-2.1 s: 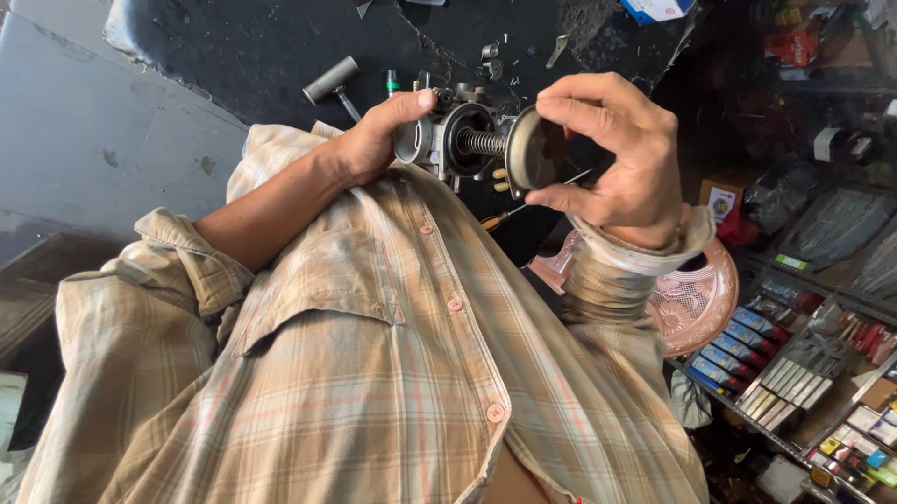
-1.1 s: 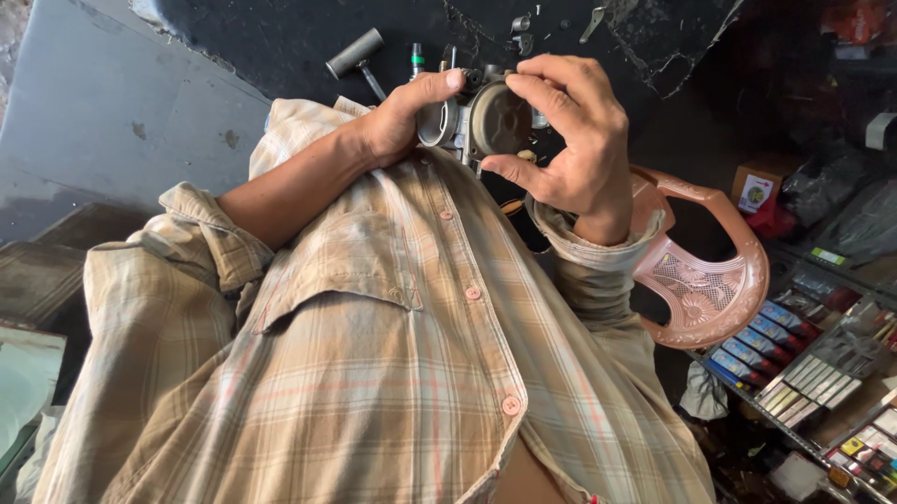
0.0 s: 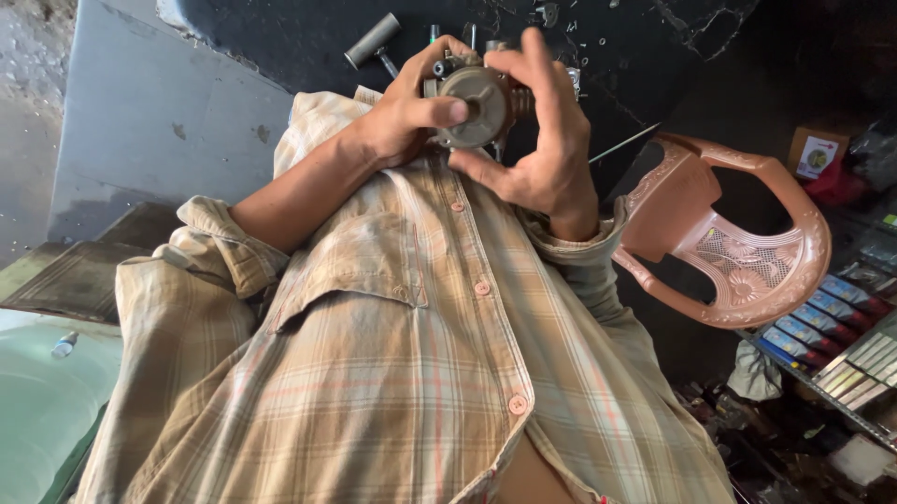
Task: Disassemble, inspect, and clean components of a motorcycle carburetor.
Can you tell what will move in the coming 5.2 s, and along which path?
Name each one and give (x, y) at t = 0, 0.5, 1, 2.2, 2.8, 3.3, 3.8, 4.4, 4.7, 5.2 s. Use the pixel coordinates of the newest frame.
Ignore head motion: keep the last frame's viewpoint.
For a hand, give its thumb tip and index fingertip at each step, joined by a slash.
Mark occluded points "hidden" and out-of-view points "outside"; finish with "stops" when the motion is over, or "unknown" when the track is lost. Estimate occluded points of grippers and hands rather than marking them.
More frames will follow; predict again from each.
metal carburetor body: (479, 95) (488, 122) (500, 136) (492, 90) (505, 99) (506, 99) (504, 101) (517, 108) (516, 111) (511, 126)
round metal carburetor cap: (472, 109) (441, 127) (483, 182) (477, 117) (492, 125) (492, 124) (490, 128) (521, 159) (523, 166) (523, 179)
small silver screw: hidden hidden hidden hidden hidden hidden hidden (614, 149) (564, 152) (544, 178)
left hand: (464, 112)/(474, 69) (414, 120)/(487, 83) (460, 196)/(491, 112) (479, 115)/(458, 64) (496, 123)/(480, 72) (500, 123)/(480, 77) (497, 124)/(477, 75) (510, 172)/(505, 72) (514, 191)/(501, 76) (516, 184)/(505, 89)
right hand: (455, 144)/(523, 39) (507, 207)/(583, 111) (464, 235)/(527, 167) (592, 65)/(596, 63) (579, 74)/(589, 72) (580, 68)/(585, 66) (578, 61)/(581, 65) (610, 164)/(626, 146) (558, 160)/(577, 152) (549, 184)/(565, 174)

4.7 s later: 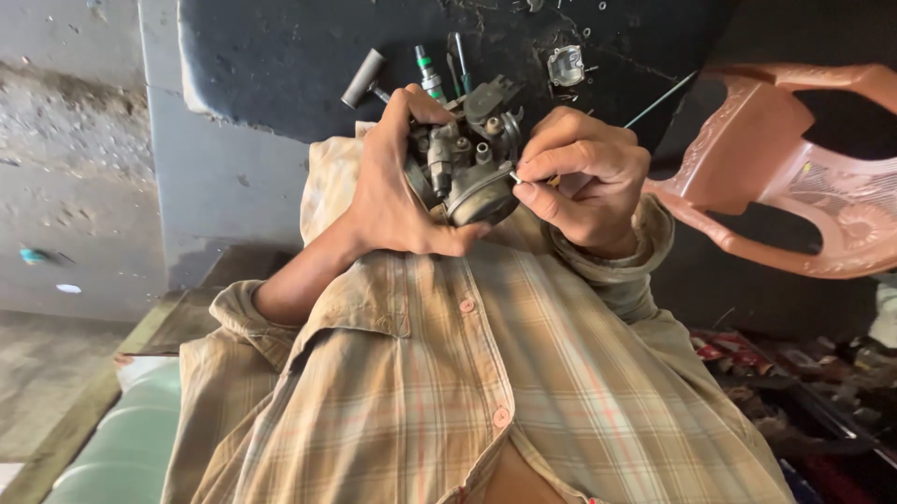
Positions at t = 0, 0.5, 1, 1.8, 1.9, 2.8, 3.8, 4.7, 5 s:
metal carburetor body: (462, 148) (460, 164) (458, 162) (496, 93) (491, 96) (488, 94) (480, 140) (470, 144) (472, 146)
round metal carburetor cap: (484, 197) (484, 211) (480, 201) (518, 116) (515, 122) (511, 119) (485, 167) (494, 178) (493, 180)
small silver screw: (516, 176) (518, 196) (510, 180) hidden hidden hidden hidden (516, 153) (515, 154)
small silver screw: hidden hidden hidden (490, 168) (490, 174) (512, 169) (460, 200) hidden hidden
red-handled screwdriver: hidden hidden hidden hidden hidden hidden (582, 114) (596, 212) (593, 212)
left hand: (483, 221)/(438, 122) (483, 214)/(440, 135) (471, 228)/(439, 136) (505, 122)/(480, 83) (508, 123)/(478, 78) (506, 126)/(471, 86) (476, 174)/(465, 123) (486, 193)/(459, 127) (487, 197)/(459, 129)
right hand: (515, 184)/(527, 175) (525, 200)/(538, 187) (518, 190)/(530, 177) (485, 180)/(494, 170) (482, 176)/(491, 171) (519, 181)/(546, 175) (588, 117)/(595, 111) (586, 208)/(625, 213) (584, 208)/(620, 209)

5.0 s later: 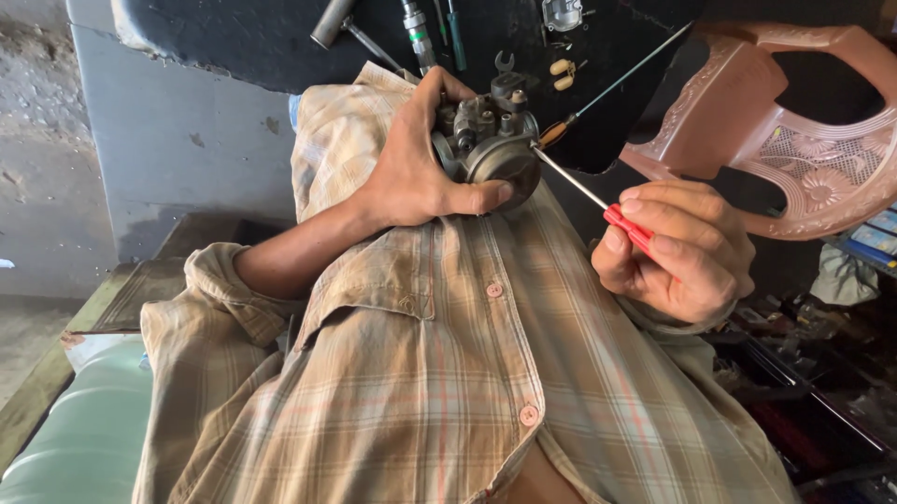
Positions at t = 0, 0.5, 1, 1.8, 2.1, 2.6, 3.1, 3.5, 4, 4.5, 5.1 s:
metal carburetor body: (485, 132) (488, 135) (484, 132) (446, 131) (460, 145) (476, 156) (480, 157) (480, 127) (435, 100) (444, 106) (447, 102)
round metal carburetor cap: (506, 171) (509, 174) (507, 171) (497, 174) (519, 188) (544, 186) (545, 191) (535, 175) (477, 90) (483, 103) (488, 101)
small silver screw: (533, 144) (536, 148) (534, 145) (512, 143) (537, 163) (554, 177) (556, 179) hidden hidden hidden hidden
red-handled screwdriver: (611, 214) (617, 210) (622, 199) (625, 193) (630, 196) (625, 203) (615, 211) (630, 196) (582, 176) (549, 159) (545, 154)
left hand: (499, 190)/(471, 110) (502, 192)/(474, 113) (502, 194)/(469, 112) (498, 179)/(406, 114) (512, 186)/(426, 145) (525, 198)/(446, 166) (526, 201)/(456, 165) (520, 176)/(442, 123) (463, 85)/(440, 68) (474, 116)/(444, 78) (477, 114)/(441, 69)
right hand: (611, 214)/(660, 224) (618, 211)/(667, 216) (643, 217)/(653, 198) (623, 202)/(675, 183) (630, 204)/(673, 185) (616, 225)/(664, 182) (632, 226)/(634, 201) (663, 214)/(647, 200) (579, 188)/(604, 167) (541, 168)/(559, 153) (536, 164)/(558, 140)

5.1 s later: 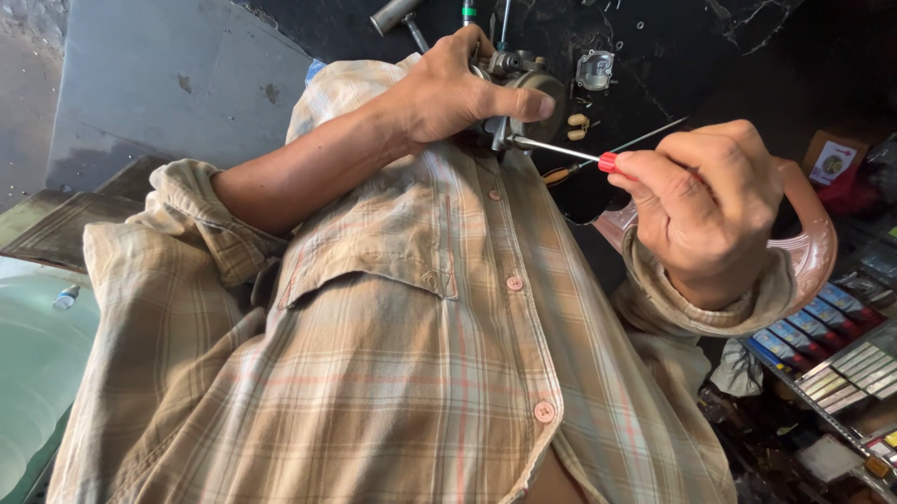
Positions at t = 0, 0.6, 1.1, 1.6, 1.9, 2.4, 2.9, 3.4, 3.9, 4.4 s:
metal carburetor body: (499, 95) (504, 94) (504, 94) (504, 93) (505, 94) (508, 94) (513, 101) (524, 78) (602, 69) (607, 91)
round metal carburetor cap: (538, 106) (542, 107) (541, 105) (540, 108) (542, 105) (544, 108) (544, 119) (543, 115) (622, 135) (634, 162)
small silver screw: hidden hidden hidden hidden hidden hidden hidden hidden (639, 119) (648, 154)
small silver screw: (509, 139) (515, 143) (516, 141) (515, 143) (516, 142) (517, 144) (518, 156) hidden hidden hidden
red-handled screwdriver: (604, 161) (608, 172) (609, 172) (604, 180) (607, 175) (606, 181) (609, 188) (663, 216) (685, 232) (680, 250)
left hand: (534, 112)/(496, 66) (545, 118)/(488, 54) (545, 118)/(488, 55) (546, 118)/(490, 56) (549, 117)/(492, 54) (549, 120)/(495, 58) (551, 130)/(494, 64) (534, 144)/(507, 51) (588, 174)/(578, 12) (594, 205)/(591, 55)
right hand: (590, 169)/(623, 151) (592, 182)/(636, 163) (633, 188)/(661, 164) (599, 194)/(650, 180) (630, 208)/(658, 144) (612, 213)/(663, 206) (648, 187)/(663, 203) (678, 239)/(693, 221) (694, 234)/(714, 248) (713, 244)/(711, 269)

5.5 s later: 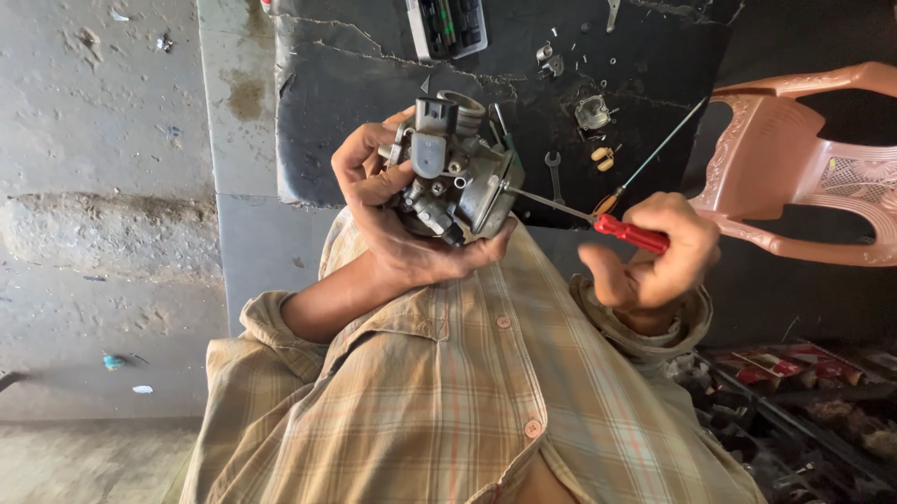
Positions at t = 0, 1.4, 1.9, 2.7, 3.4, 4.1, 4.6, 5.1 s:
metal carburetor body: (443, 168) (449, 168) (450, 168) (470, 203) (468, 197) (436, 194) (438, 214) (446, 210)
round metal carburetor cap: (496, 196) (498, 193) (497, 193) (524, 229) (517, 226) (474, 184) (480, 206) (487, 197)
small silver screw: hidden hidden hidden hidden hidden (472, 195) (490, 204) (488, 191)
red-handled screwdriver: (600, 223) (595, 213) (590, 215) (612, 251) (598, 255) (535, 212) (569, 195) (572, 181)
left hand: (509, 228)/(401, 160) (503, 212)/(406, 174) (501, 206)/(408, 172) (506, 276)/(445, 233) (502, 271)/(440, 230) (479, 152)/(466, 170) (492, 185)/(467, 182) (486, 165)/(464, 217)
right hand: (591, 245)/(645, 212) (604, 241)/(627, 193) (595, 222)/(621, 207) (630, 251)/(621, 235) (594, 255)/(596, 241) (526, 215)/(537, 200) (559, 196)/(574, 188) (565, 188)/(575, 179)

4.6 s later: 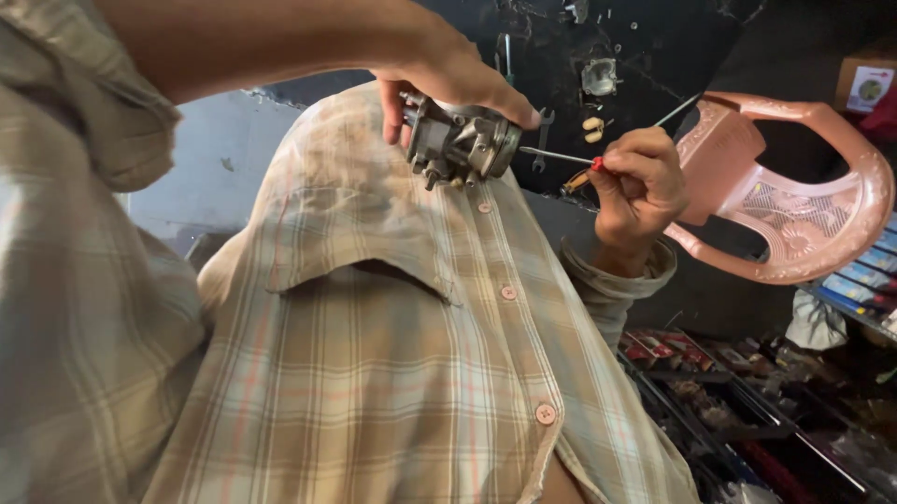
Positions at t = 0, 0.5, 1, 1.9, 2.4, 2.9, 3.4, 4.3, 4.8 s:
metal carburetor body: (451, 143) (464, 141) (462, 143) (462, 146) (461, 144) (461, 148) (464, 145) (460, 158) (463, 165)
round metal carburetor cap: (503, 147) (517, 140) (516, 141) (515, 145) (513, 144) (515, 146) (518, 143) (512, 156) (513, 167)
small silver screw: (516, 148) (521, 133) (520, 137) (517, 139) (516, 140) (520, 144) (521, 141) (515, 158) (515, 171)
red-handled screwdriver: (596, 164) (598, 149) (593, 155) (593, 157) (597, 149) (598, 166) (600, 164) (565, 178) (557, 190)
left hand: (537, 127)/(489, 115) (533, 101)/(479, 155) (532, 100)/(479, 145) (529, 104)/(479, 152) (526, 103)/(478, 149) (527, 105)/(482, 145) (529, 103)/(482, 145) (533, 124)/(455, 150) (543, 135)/(455, 147)
right hand: (583, 162)/(606, 158) (585, 154)/(606, 149) (599, 151)/(595, 147) (595, 145)/(594, 146) (575, 151)/(597, 138) (577, 166)/(603, 153) (578, 166)/(596, 154) (569, 183)/(564, 169) (558, 196)/(542, 174)

